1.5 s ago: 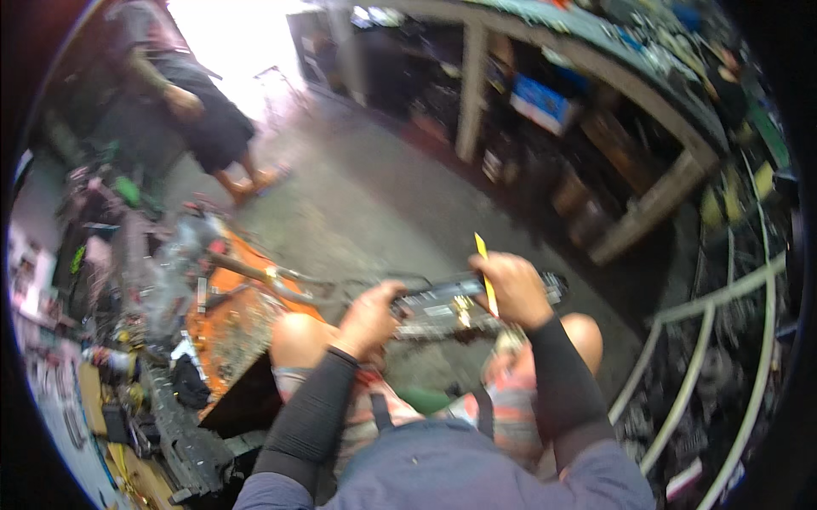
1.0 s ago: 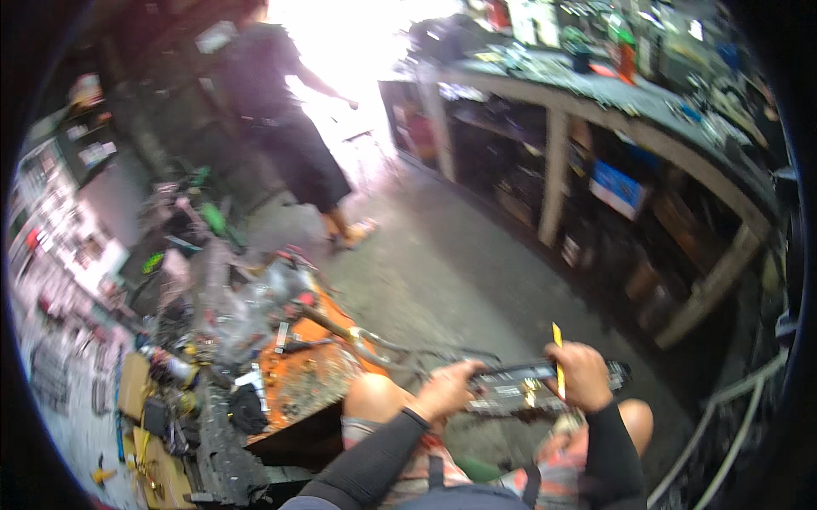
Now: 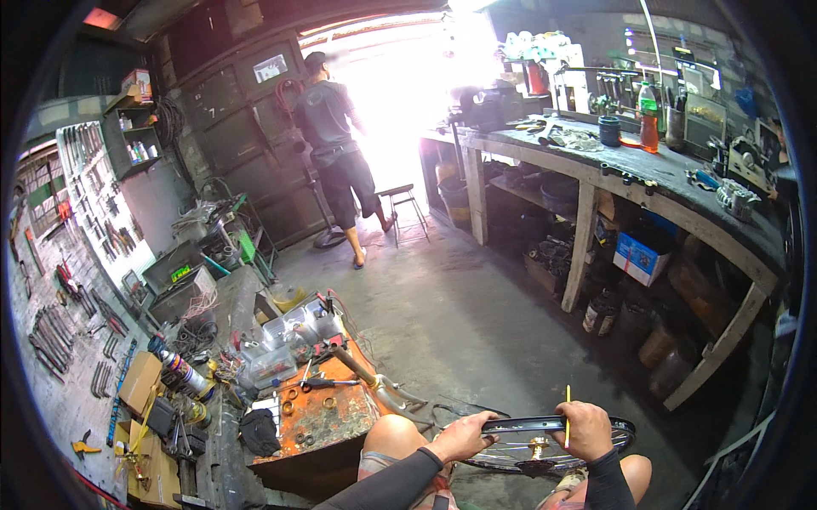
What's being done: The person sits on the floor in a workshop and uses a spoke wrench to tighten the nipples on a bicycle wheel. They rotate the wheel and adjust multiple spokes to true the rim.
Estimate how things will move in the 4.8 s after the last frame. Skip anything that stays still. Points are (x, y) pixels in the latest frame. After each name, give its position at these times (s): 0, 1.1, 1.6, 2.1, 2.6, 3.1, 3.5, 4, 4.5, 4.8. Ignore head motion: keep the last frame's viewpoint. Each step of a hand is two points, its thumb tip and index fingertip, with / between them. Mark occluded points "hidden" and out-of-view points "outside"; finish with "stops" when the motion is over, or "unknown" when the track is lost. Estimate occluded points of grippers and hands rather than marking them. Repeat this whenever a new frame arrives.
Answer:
yellow pencil: (568, 416) (566, 418) (563, 418) (569, 413) (585, 400) (592, 399) (596, 392) (594, 395) stops
left hand: (499, 438)/(497, 416) (496, 439)/(495, 419) (495, 437)/(492, 418) (498, 434)/(496, 414) (489, 441)/(491, 422) (501, 440)/(503, 422) (479, 434)/(481, 419) (477, 431)/(481, 415) (490, 433)/(490, 419) (491, 432)/(494, 417)
right hand: (553, 432)/(560, 416) (550, 435)/(558, 417) (546, 433)/(554, 416) (553, 427)/(559, 410) (561, 405)/(570, 392) (566, 405)/(579, 393) (575, 386)/(585, 384) (572, 394)/(583, 393) (577, 399)/(586, 397) (578, 397)/(587, 395)

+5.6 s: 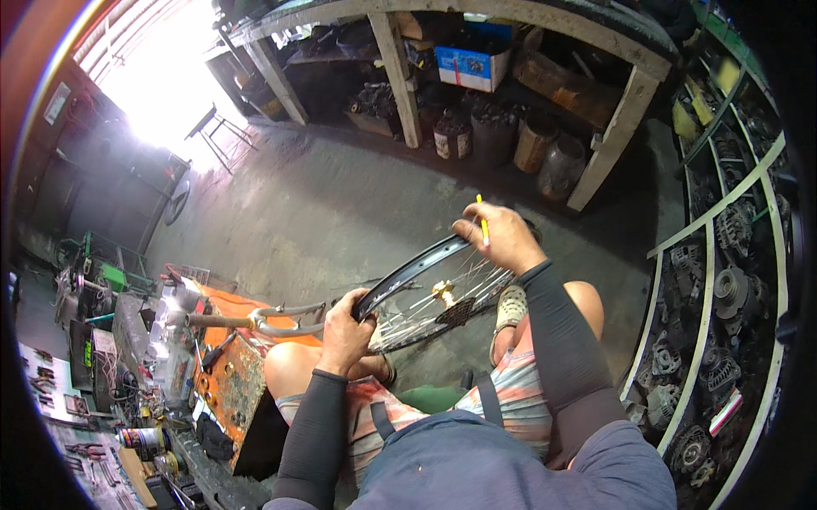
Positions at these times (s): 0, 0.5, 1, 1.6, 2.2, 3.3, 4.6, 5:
black-rimmed bicycle wheel: (437, 289) (441, 294) (438, 264) (417, 262) (435, 287) (427, 311) (417, 302) (420, 298)
yellow pencil: (483, 219) (528, 217) (214, 381) (224, 355) stops
left hand: (373, 313)/(367, 291) (397, 318)/(392, 301) (409, 288)/(408, 278) (419, 313)/(415, 292) (415, 318)/(412, 305) (357, 323)/(361, 309) (368, 342)/(367, 324) (383, 333)/(374, 317)
right hand: (453, 225)/(467, 216) (530, 205)/(512, 192) (249, 384)/(233, 369) (275, 346)/(264, 334) (425, 326)/(420, 307) (426, 327)/(415, 300) (433, 305)/(427, 296) (418, 293)/(416, 265)

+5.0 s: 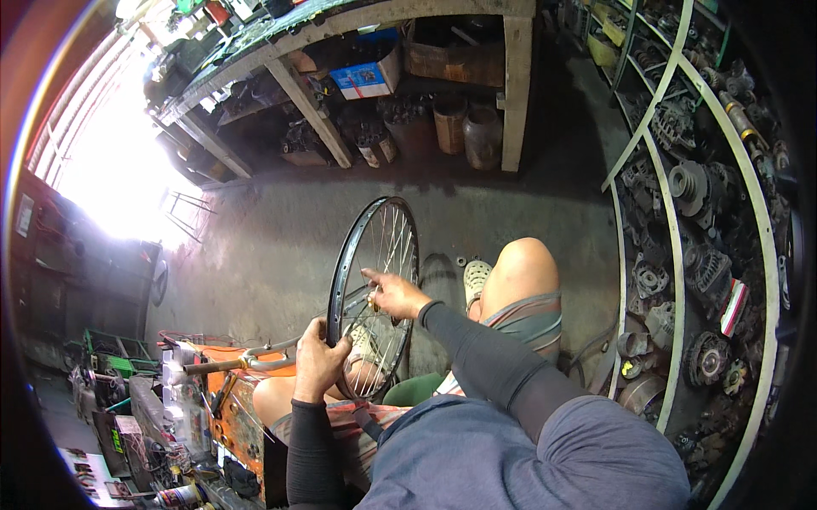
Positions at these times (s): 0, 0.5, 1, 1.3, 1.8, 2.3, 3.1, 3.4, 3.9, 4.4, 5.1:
black-rimmed bicycle wheel: (371, 297) (368, 283) (374, 270) (382, 277) (381, 287) (383, 282) (388, 282) (397, 287) (384, 303) (407, 285) (400, 265)
left hand: (344, 337)/(333, 326) (330, 289)/(323, 270) (358, 222)/(337, 210) (350, 240)/(330, 213) (341, 315)/(330, 288) (366, 310)/(353, 286) (367, 325)/(352, 305) (376, 315)/(367, 291) (345, 350)/(344, 333) (392, 314)/(386, 289) (364, 349)/(355, 331)
right hand: (371, 294)/(363, 270) (394, 259)/(392, 249) (345, 365)/(341, 353) (355, 266)/(347, 277) (387, 240)/(379, 247) (370, 308)/(369, 305) (389, 302)/(389, 296) (389, 326)/(386, 309) (389, 307)/(384, 298) (432, 264)/(424, 262) (373, 304)/(371, 298)

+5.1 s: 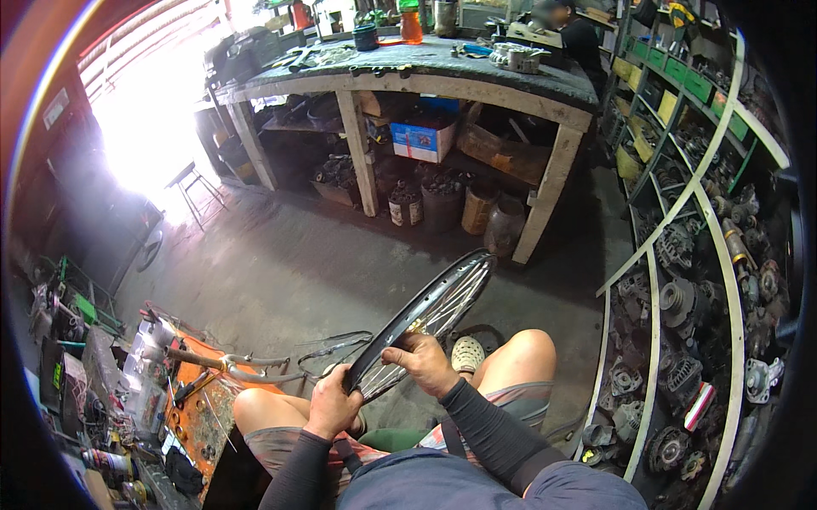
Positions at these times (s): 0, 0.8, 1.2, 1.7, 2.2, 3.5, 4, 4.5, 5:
black-rimmed bicycle wheel: (415, 323) (406, 348) (411, 351) (391, 390) (396, 383) (426, 342) (424, 349) (418, 351) (412, 347)
loose metal spoke: (226, 435) (226, 435) (226, 435) (226, 435) (215, 430) (482, 349) (478, 340) (474, 347) (470, 333)
left hand: (358, 388)/(353, 370) (360, 386)/(349, 366) (362, 390)/(360, 371) (274, 394)/(265, 383) (227, 440)/(221, 440) (405, 366)/(397, 348) (406, 369)/(400, 350) (401, 368)/(394, 348) (398, 366)/(389, 345)
right hand: (384, 350)/(381, 345) (365, 398)/(362, 383) (385, 399)/(388, 384) (431, 371)/(427, 346) (433, 365)/(429, 336) (457, 346)/(461, 345) (450, 348)/(453, 343) (443, 347)/(442, 341) (440, 340)/(442, 337)

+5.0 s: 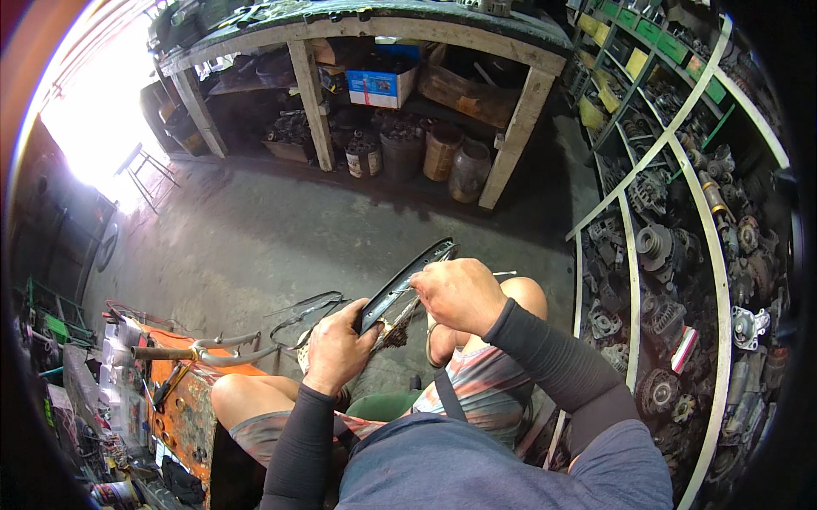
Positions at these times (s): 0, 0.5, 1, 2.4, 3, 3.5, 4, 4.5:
loose metal spoke: (454, 282) (452, 286) (454, 280) (455, 285) (441, 302) (450, 291) (432, 275) (559, 214)
left hand: (379, 326)/(367, 304) (378, 324)/(367, 303) (378, 325)/(366, 304) (376, 326)/(364, 303) (380, 321)/(364, 302) (373, 308)/(365, 301) (383, 312)/(373, 305) (378, 321)/(369, 313)
right hand: (422, 292)/(423, 289) (420, 294)/(418, 289) (424, 292)/(422, 289) (417, 291)/(420, 285) (404, 294)/(406, 289) (410, 290)/(416, 284) (405, 291)/(409, 288) (551, 219)/(554, 220)

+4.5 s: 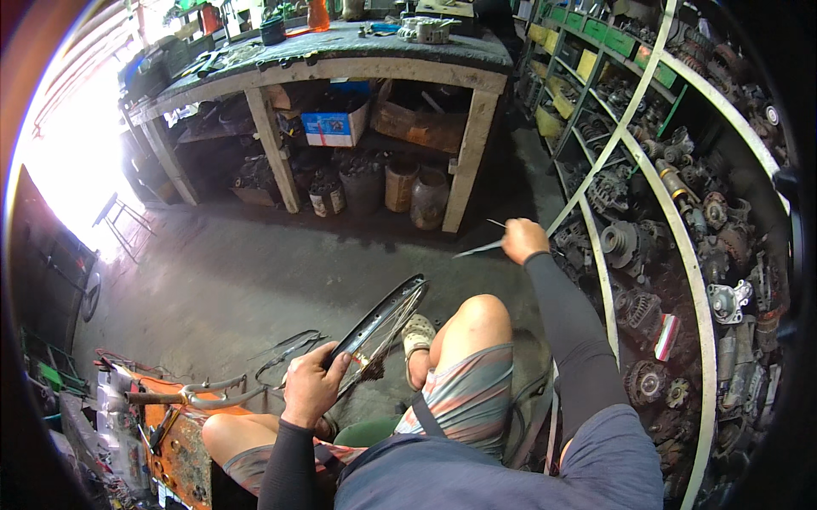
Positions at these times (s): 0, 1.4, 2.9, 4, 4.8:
loose metal spoke: (513, 228) (427, 303) (428, 315) (419, 316) (415, 306)
slim pointed metal tool: (485, 247) (383, 330) (380, 329) (372, 327) (367, 330)
left hand: (345, 355)/(337, 348) (359, 357)/(342, 341) (346, 346)/(341, 342) (353, 335)/(356, 323) (349, 336)/(351, 323)
right hand: (508, 235)/(511, 235) (388, 325)/(393, 321) (390, 327)/(395, 325) (390, 329)/(385, 324) (384, 327)/(376, 322)

